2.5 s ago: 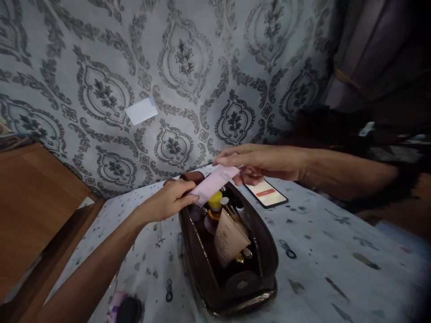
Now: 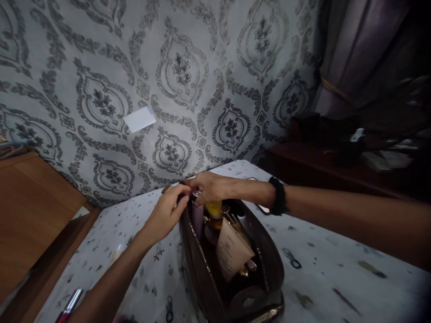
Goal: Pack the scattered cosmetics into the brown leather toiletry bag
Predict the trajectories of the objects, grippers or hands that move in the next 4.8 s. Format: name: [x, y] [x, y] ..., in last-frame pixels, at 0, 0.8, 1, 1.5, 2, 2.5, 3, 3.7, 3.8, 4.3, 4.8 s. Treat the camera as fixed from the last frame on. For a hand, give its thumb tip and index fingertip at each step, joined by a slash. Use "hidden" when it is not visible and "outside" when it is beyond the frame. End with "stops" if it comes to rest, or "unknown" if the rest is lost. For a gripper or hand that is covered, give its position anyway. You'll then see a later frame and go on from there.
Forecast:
pale pink tube with silver cap: [197, 212] [184, 175] [190, 170] [208, 205] [202, 213] [198, 219] [197, 214] [196, 205] stops
left hand: [188, 196]/[193, 195] [184, 166]/[177, 164] [189, 171]/[186, 169] [188, 202]/[190, 208] [184, 200]/[189, 196] [184, 201]/[189, 196] [183, 202]/[188, 195] [175, 218]/[181, 207] [170, 225]/[177, 216] [121, 269]/[130, 260] outside/[26, 316]
right hand: [199, 204]/[193, 199] [183, 181]/[186, 164] [198, 182]/[199, 167] [219, 210]/[215, 202] [201, 215]/[197, 218] [203, 212]/[196, 212] [200, 209]/[188, 196] unknown

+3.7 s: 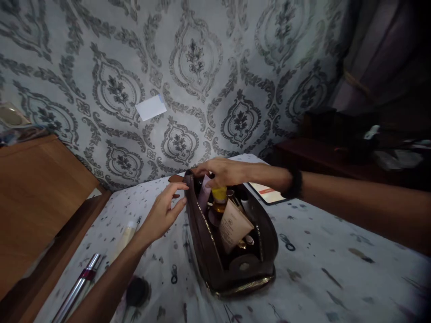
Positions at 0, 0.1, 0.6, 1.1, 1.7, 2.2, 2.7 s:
left hand: [185, 199]/[190, 190] [180, 205]/[186, 198] [137, 237]/[143, 232] [50, 274]/[60, 268] [111, 259]/[113, 250] [120, 258]/[118, 247] [114, 261]/[116, 253]

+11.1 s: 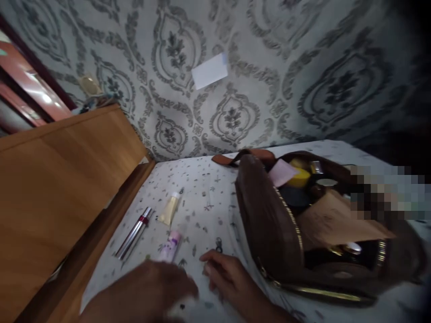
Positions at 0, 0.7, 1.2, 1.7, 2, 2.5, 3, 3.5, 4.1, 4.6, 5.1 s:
cream tube with white cap: [170, 208] [170, 208] [170, 208] [170, 208] [170, 204] [171, 202] [189, 223] [202, 220] [314, 267] [322, 184] [286, 188]
silver bottle with red band: [134, 233] [153, 237] [172, 240] [199, 252] stops
right hand: [205, 267]/[199, 265] [203, 272]/[197, 270] [203, 265]/[198, 270] [208, 257]/[201, 250] [208, 259]/[202, 258] [208, 259]/[202, 261] [209, 261]/[202, 261] [226, 301]/[218, 302] unknown

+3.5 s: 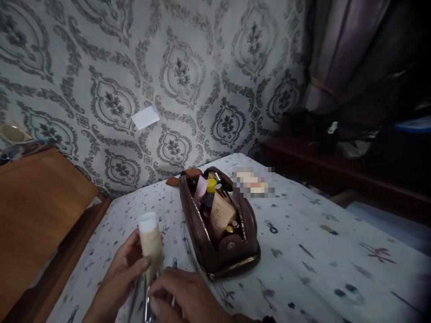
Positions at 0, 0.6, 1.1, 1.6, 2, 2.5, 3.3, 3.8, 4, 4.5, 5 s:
cream tube with white cap: [152, 244] [206, 245] [207, 190] [200, 196] hidden hidden hidden [200, 205] stops
silver bottle with red band: [148, 303] [148, 303] [148, 303] [148, 303] [148, 303] [148, 303] [148, 303] [148, 303] [148, 303] [148, 303] [158, 290]
left hand: [148, 257]/[153, 229] [194, 267]/[185, 229] [203, 250]/[209, 230] [201, 251]/[208, 229] [202, 252]/[208, 230] [198, 250]/[209, 230] [197, 252]/[207, 231] [191, 253]/[200, 230] [171, 252]/[174, 239] [145, 263]/[144, 264] unknown
right hand: [154, 303]/[149, 308] [204, 245]/[197, 232] [209, 187]/[198, 177] [202, 197]/[195, 192] [202, 202]/[200, 203] [203, 207]/[192, 202] [205, 210]/[196, 206] [204, 209]/[200, 204] [199, 194]/[197, 195] [191, 278]/[186, 281] outside/[167, 293]

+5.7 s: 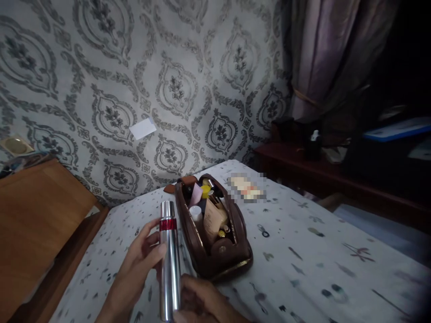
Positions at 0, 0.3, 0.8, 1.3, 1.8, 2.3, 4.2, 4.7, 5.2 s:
silver bottle with red band: [169, 262] [190, 231] [218, 197] [209, 207] [201, 210] [198, 219] [201, 214] [202, 217] [199, 215]
left hand: [166, 239]/[164, 217] [186, 208]/[175, 192] [199, 209]/[200, 205] [190, 208]/[190, 208] [186, 203]/[187, 207] [185, 202]/[187, 202] unknown
right hand: outside/[167, 307] [191, 282]/[189, 236] [225, 205]/[222, 190] [210, 214]/[213, 200] [207, 232]/[207, 219] [201, 237]/[195, 226] [222, 207]/[222, 193] [224, 216]/[223, 195] [219, 225]/[214, 213]

